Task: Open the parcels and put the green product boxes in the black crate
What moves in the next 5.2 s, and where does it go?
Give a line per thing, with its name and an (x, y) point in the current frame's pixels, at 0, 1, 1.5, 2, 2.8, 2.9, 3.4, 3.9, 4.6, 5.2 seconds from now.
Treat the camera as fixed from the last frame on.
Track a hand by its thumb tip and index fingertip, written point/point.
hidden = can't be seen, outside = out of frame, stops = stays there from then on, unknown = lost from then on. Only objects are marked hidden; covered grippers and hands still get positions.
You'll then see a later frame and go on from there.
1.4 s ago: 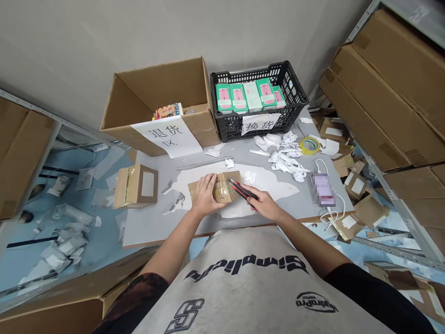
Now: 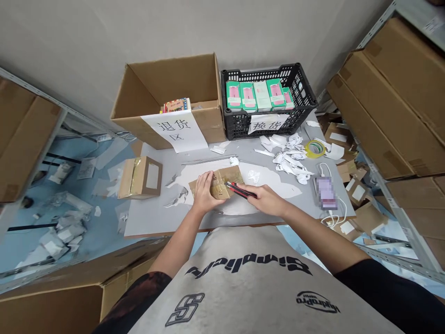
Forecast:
small taped cardboard parcel: (218, 186) (217, 191) (217, 190) (217, 190) (217, 191) (218, 192) (219, 191) (218, 192) (227, 191) (233, 198)
red and black utility knife: (241, 189) (245, 177) (241, 174) (248, 186) (246, 186) (246, 186) (254, 203) (252, 203) (246, 177) (259, 183)
left hand: (225, 197)/(212, 171) (229, 203)/(237, 192) (232, 203)/(235, 199) (228, 190)/(235, 180) (230, 189)/(234, 180) (230, 189)/(234, 181) (238, 201)/(238, 178) (235, 207)/(239, 180) (222, 199)/(236, 189) (242, 203)/(234, 173)
right hand: (251, 198)/(236, 185) (241, 188)/(241, 181) (238, 184)/(239, 181) (239, 196)/(243, 191) unknown

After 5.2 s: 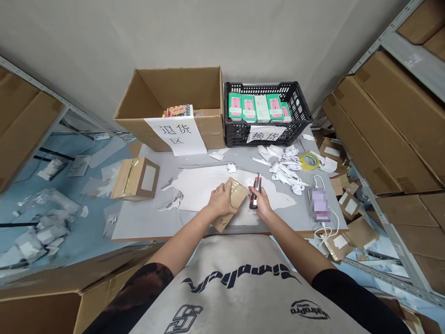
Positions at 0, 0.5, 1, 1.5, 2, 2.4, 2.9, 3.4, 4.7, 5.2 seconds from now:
small taped cardboard parcel: (229, 204) (225, 197) stops
red and black utility knife: (255, 191) (259, 209) (259, 209) (258, 207) (259, 209) (258, 210) (263, 215) (261, 207) (258, 203) (260, 207)
left hand: (237, 210)/(231, 179) (238, 211)/(238, 184) (238, 212)/(237, 185) (239, 212)/(237, 184) (238, 212)/(237, 184) (238, 211)/(238, 184) (238, 211)/(237, 184) (237, 203)/(236, 184) (243, 198)/(245, 185) (243, 196)/(245, 185)
right hand: (252, 188)/(253, 187) (256, 204)/(255, 200) (258, 204)/(256, 195) (257, 202)/(256, 193) (257, 202)/(256, 194) (256, 204)/(256, 196) (259, 212)/(254, 203) (258, 205)/(259, 197) (255, 207)/(255, 195) (257, 206)/(255, 195)

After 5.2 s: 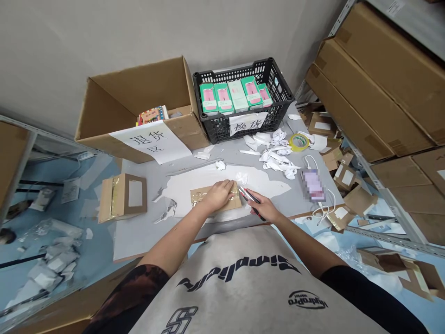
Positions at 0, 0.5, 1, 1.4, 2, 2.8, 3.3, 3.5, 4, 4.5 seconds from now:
small taped cardboard parcel: (216, 198) (216, 198) (215, 199) (215, 200) (213, 204) (214, 188) (217, 190) (218, 192) (219, 190) (217, 198)
red and black utility knife: (252, 202) (251, 203) (251, 207) (251, 206) (247, 188) (244, 187) (246, 189) (247, 188) (246, 187) (252, 195)
left hand: (233, 194)/(235, 182) (233, 194)/(234, 182) (232, 196)/(234, 184) (232, 190)/(234, 185) (227, 222)/(227, 190) (202, 204)/(194, 191) (202, 202)/(201, 195) (205, 208)/(199, 198) (209, 212)/(199, 197) (205, 214)/(189, 195)
right hand: (249, 202)/(247, 190) (249, 206)/(246, 194) (248, 207)/(244, 195) (247, 209)/(244, 196) (247, 198)/(247, 189) (234, 196)/(239, 190) (235, 194)/(244, 194) (237, 199)/(244, 194) (236, 200)/(240, 190) (247, 204)/(251, 201)

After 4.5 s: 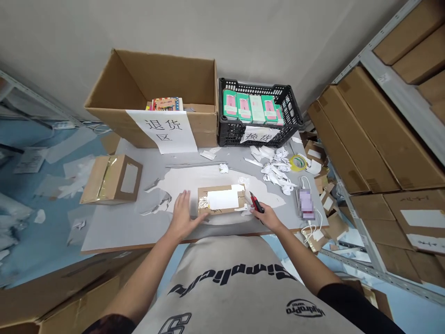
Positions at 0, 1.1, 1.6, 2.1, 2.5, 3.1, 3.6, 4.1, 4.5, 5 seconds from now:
red and black utility knife: (255, 202) (261, 201) (260, 200) (263, 203) (262, 205) (256, 208) (234, 186) (252, 213) (256, 213) (257, 210)
left hand: (208, 213)/(195, 191) (235, 211)/(239, 185) (234, 213)/(236, 184) (234, 213)/(237, 184) (234, 213)/(237, 184) (233, 198)/(220, 175) (208, 208)/(191, 197) (211, 210)/(234, 192) (225, 218)/(228, 190) (230, 220)/(228, 190)
right hand: (251, 210)/(253, 208) (259, 198)/(251, 192) (258, 199)/(250, 192) (261, 204)/(252, 196) (260, 207)/(252, 200) (251, 207)/(251, 205) (228, 187)/(230, 181) (249, 210)/(250, 206) (255, 210)/(250, 200) (253, 205)/(247, 197)

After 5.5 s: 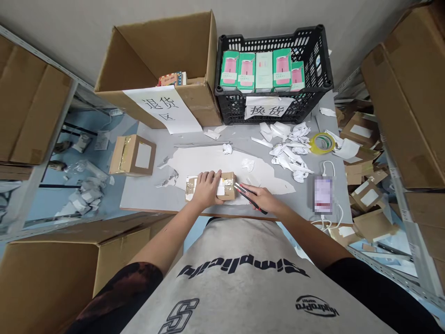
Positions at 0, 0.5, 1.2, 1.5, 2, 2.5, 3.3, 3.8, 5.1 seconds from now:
small taped cardboard parcel: (211, 186) (211, 186) (210, 186) (205, 188) (201, 189) (207, 188) (208, 188) stops
red and black utility knife: (250, 197) (250, 202) (206, 189) (197, 189) (198, 189) (220, 186) (272, 176) (254, 168) (254, 168)
left hand: (222, 200)/(221, 171) (222, 200)/(221, 170) (192, 194)/(187, 188) (189, 193)/(187, 192) (187, 194)/(187, 186) (189, 194)/(191, 183) (193, 196)/(193, 185) (208, 200)/(210, 189) (203, 206)/(205, 192)
right hand: (245, 193)/(242, 183) (248, 199)/(243, 190) (214, 192)/(203, 185) (206, 191)/(190, 186) (207, 191)/(193, 187) (225, 189)/(215, 186) (277, 183)/(262, 172) (236, 180)/(235, 169) (224, 179)/(224, 174)

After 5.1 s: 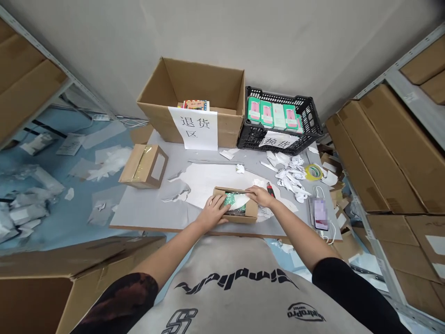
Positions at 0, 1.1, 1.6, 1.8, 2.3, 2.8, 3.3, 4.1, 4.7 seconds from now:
small taped cardboard parcel: (234, 205) (244, 194) (243, 194) (243, 194) (244, 192) (243, 193) (240, 193) (243, 193) (241, 181)
green product box: (234, 201) (234, 201) (234, 201) (234, 201) (234, 201) (234, 201) (239, 189) (238, 190) (247, 169)
left hand: (227, 222)/(231, 207) (218, 201)/(220, 194) (229, 206)/(226, 178) (227, 209)/(228, 175) (229, 208)/(228, 177) (244, 202)/(244, 183) (245, 217)/(247, 204) (241, 208)/(245, 203) (238, 190)/(244, 186)
right hand: (247, 195)/(245, 191) (266, 192)/(267, 179) (257, 199)/(267, 182) (258, 209)/(261, 178) (256, 193)/(256, 180) (249, 200)/(249, 187) (252, 190)/(250, 187) (249, 197)/(248, 187) (259, 184)/(260, 167)

